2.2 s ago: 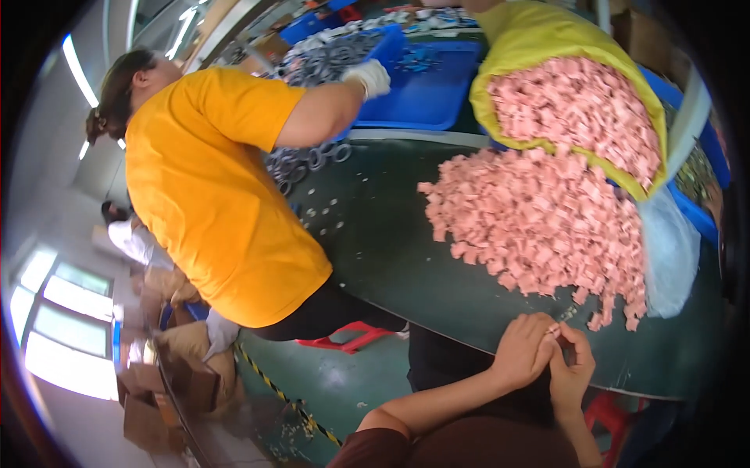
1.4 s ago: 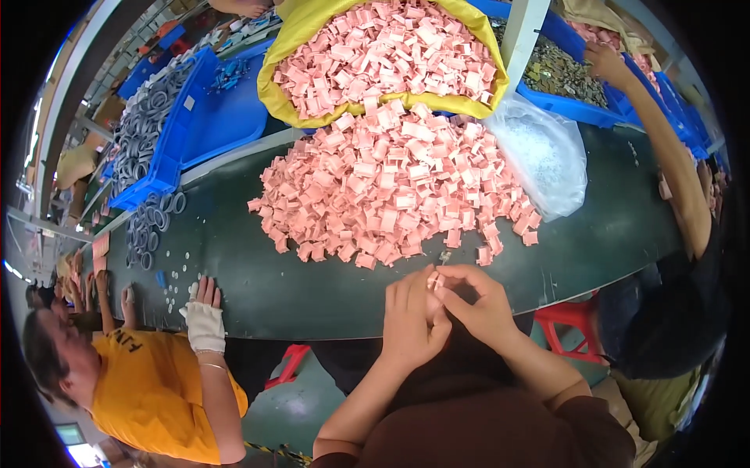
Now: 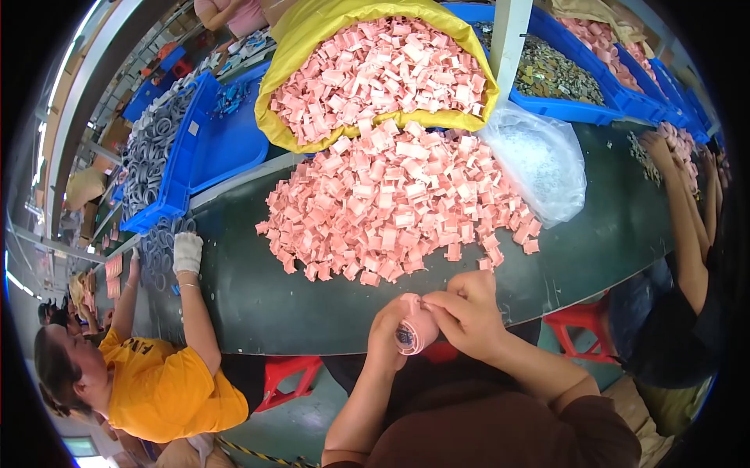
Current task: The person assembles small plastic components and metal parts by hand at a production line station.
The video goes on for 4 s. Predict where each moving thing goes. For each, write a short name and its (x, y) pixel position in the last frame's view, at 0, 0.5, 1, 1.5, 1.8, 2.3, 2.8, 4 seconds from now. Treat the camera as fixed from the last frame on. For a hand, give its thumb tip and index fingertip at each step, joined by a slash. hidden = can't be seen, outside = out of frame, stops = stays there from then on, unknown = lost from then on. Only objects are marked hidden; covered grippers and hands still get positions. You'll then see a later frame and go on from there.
pink round plastic housing with wired circuit board: (416, 329) (433, 318) (434, 327) (391, 350) (427, 324) (441, 317) (438, 321) (433, 323)
left hand: (400, 305)/(418, 298) (435, 317)/(436, 301) (443, 324)/(442, 314) (398, 346)/(396, 339) (435, 318)/(427, 308) (447, 317)/(442, 303) (446, 321)/(442, 308) (442, 322)/(436, 308)
right hand: (437, 306)/(432, 298) (449, 311)/(450, 305) (456, 320)/(456, 316) (539, 190)/(539, 184) (535, 190)/(536, 184) (542, 206)/(538, 204) (462, 312)/(456, 307) (450, 318)/(443, 311)

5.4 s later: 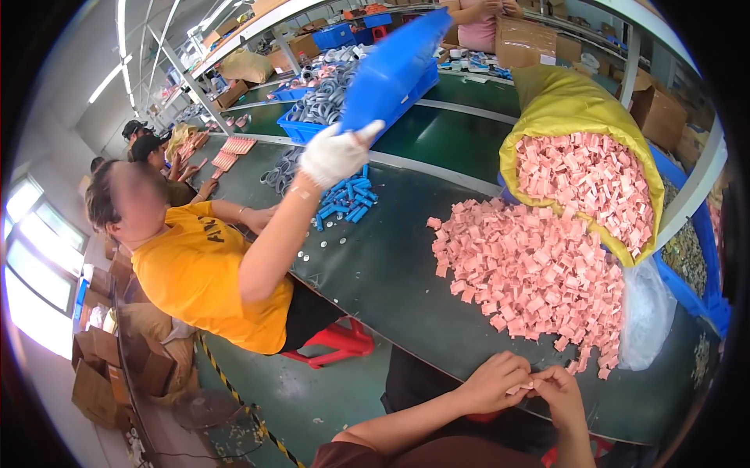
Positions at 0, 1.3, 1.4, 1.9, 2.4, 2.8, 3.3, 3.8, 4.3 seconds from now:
pink round plastic housing with wired circuit board: (519, 387) (516, 388) (516, 387) (507, 389) (357, 227) (347, 221) (347, 221) hidden hidden
left hand: (523, 390)/(526, 381) (520, 390)/(525, 378) (520, 391)/(525, 379) (511, 393)/(519, 383) (439, 325)/(442, 298) (502, 365)/(511, 348) (502, 366)/(510, 355) (498, 369)/(506, 361) (495, 367)/(504, 360)
right hand: (538, 381)/(535, 378) (533, 382)/(533, 378) (534, 382)/(533, 378) (545, 380)/(544, 376) (665, 358)/(672, 350) (662, 352)/(665, 344) (654, 342)/(661, 335) (657, 346)/(660, 339) (624, 387)/(640, 371)

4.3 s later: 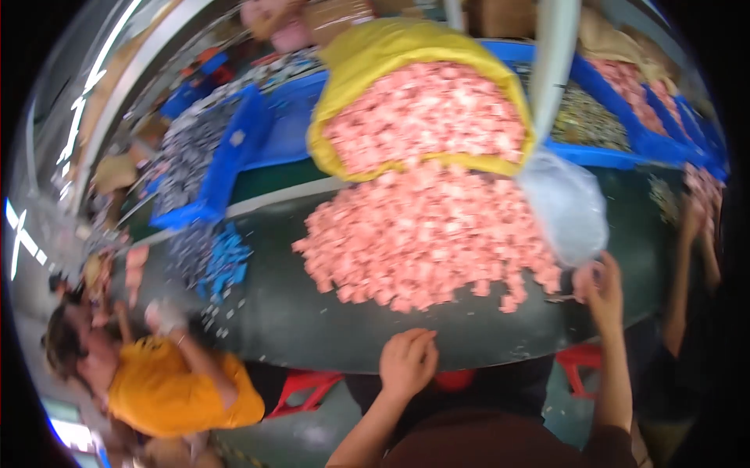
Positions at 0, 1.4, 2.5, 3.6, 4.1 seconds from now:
pink round plastic housing with wired circuit board: (586, 281) (423, 364) (446, 345) (447, 373) (453, 374)
small pink plastic cover: hidden (506, 307) (505, 301) (455, 336) (459, 332)
left hand: (429, 343)/(432, 333) (460, 350)/(458, 335) (449, 345)/(449, 341) (444, 336)/(456, 335) (449, 335)/(458, 331)
right hand: (589, 281)/(599, 256) (476, 350)/(475, 344) (500, 311)/(511, 295) (467, 348)/(464, 336) (473, 338)/(467, 321)

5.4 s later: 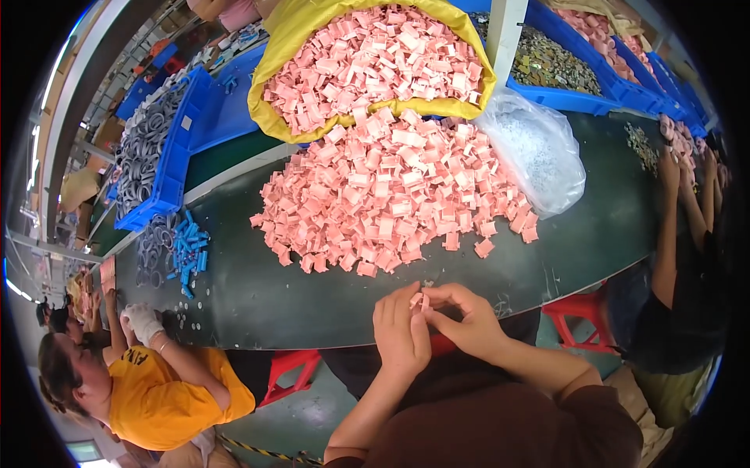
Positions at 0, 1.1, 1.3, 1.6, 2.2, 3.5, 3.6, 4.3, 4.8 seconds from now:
pink round plastic housing with wired circuit board: (418, 307) (424, 314) (414, 315) (415, 316) (424, 320) (405, 317) (406, 319) hidden hidden
pink round plastic housing with wired circuit board: hidden hidden hidden hidden hidden hidden hidden (596, 218) (567, 244)
left hand: (418, 310)/(416, 286) (429, 313)/(425, 297) (423, 311)/(418, 299) (427, 315)/(416, 301) (429, 320)/(426, 302) (423, 316)/(416, 308) (425, 317)/(418, 309) (295, 296)/(267, 287) (384, 308)/(375, 288)
right hand: (428, 316)/(422, 295) (552, 186)/(550, 184) (543, 183)/(541, 181) (505, 223)/(502, 216) (434, 323)/(425, 317) (424, 312)/(414, 307) (423, 313)/(414, 310) (518, 254)/(532, 237) (537, 263)/(572, 226)

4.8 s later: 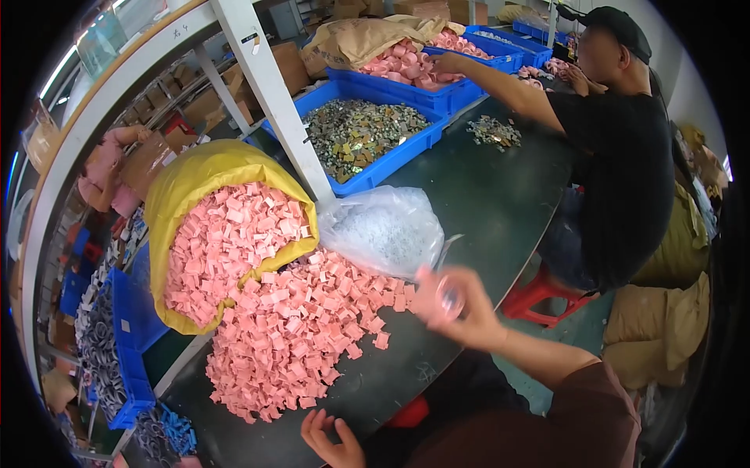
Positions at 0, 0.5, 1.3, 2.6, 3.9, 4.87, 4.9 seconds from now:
pink round plastic housing with wired circuit board: (443, 298) (366, 418) (369, 417) (373, 423) (365, 400) stops
left hand: (341, 421)/(324, 411) (374, 416)/(351, 404) (360, 411)/(364, 406) (369, 415)/(371, 408) (360, 397)/(363, 392) (373, 403)/(364, 388) (373, 403)/(364, 388)
right hand: (431, 325)/(444, 277) (378, 418)/(356, 393) (373, 408)/(366, 403) (378, 363)/(370, 354) (373, 403)/(358, 391) (383, 403)/(367, 385) (384, 403)/(368, 385)

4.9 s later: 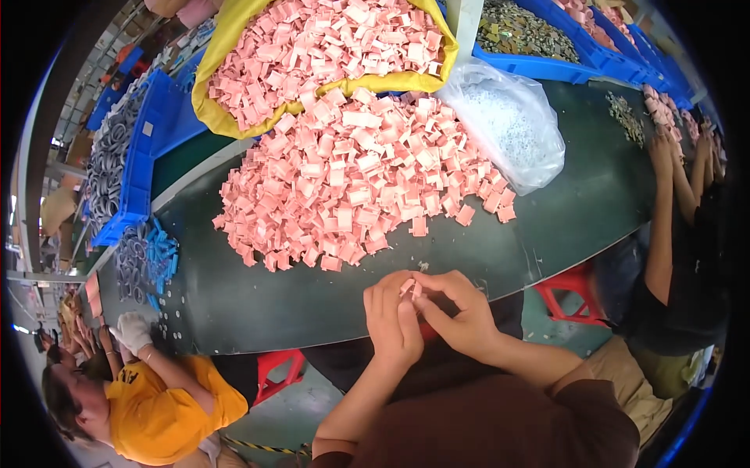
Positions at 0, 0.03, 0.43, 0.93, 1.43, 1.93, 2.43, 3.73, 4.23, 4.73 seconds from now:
pink round plastic housing with wired circuit board: (410, 294) (411, 294) (417, 294) (421, 299) (409, 301) (426, 298) (418, 299) (389, 307) hidden hidden
left hand: (409, 299)/(408, 276) (410, 299)/(409, 276) (418, 299)/(415, 280) (429, 296)/(422, 283) (418, 300)/(413, 285) (436, 297)/(431, 281) (431, 298)/(424, 276) (388, 313)/(382, 308) (313, 296)/(291, 290) (315, 291)/(313, 285)
right hand: (422, 304)/(418, 275) (422, 304)/(419, 275) (423, 306)/(421, 288) (529, 150)/(529, 143) (517, 148)/(516, 144) (451, 278)/(441, 272) (432, 295)/(419, 286) (413, 302)/(414, 299) (549, 232)/(552, 232) (540, 229)/(544, 229)

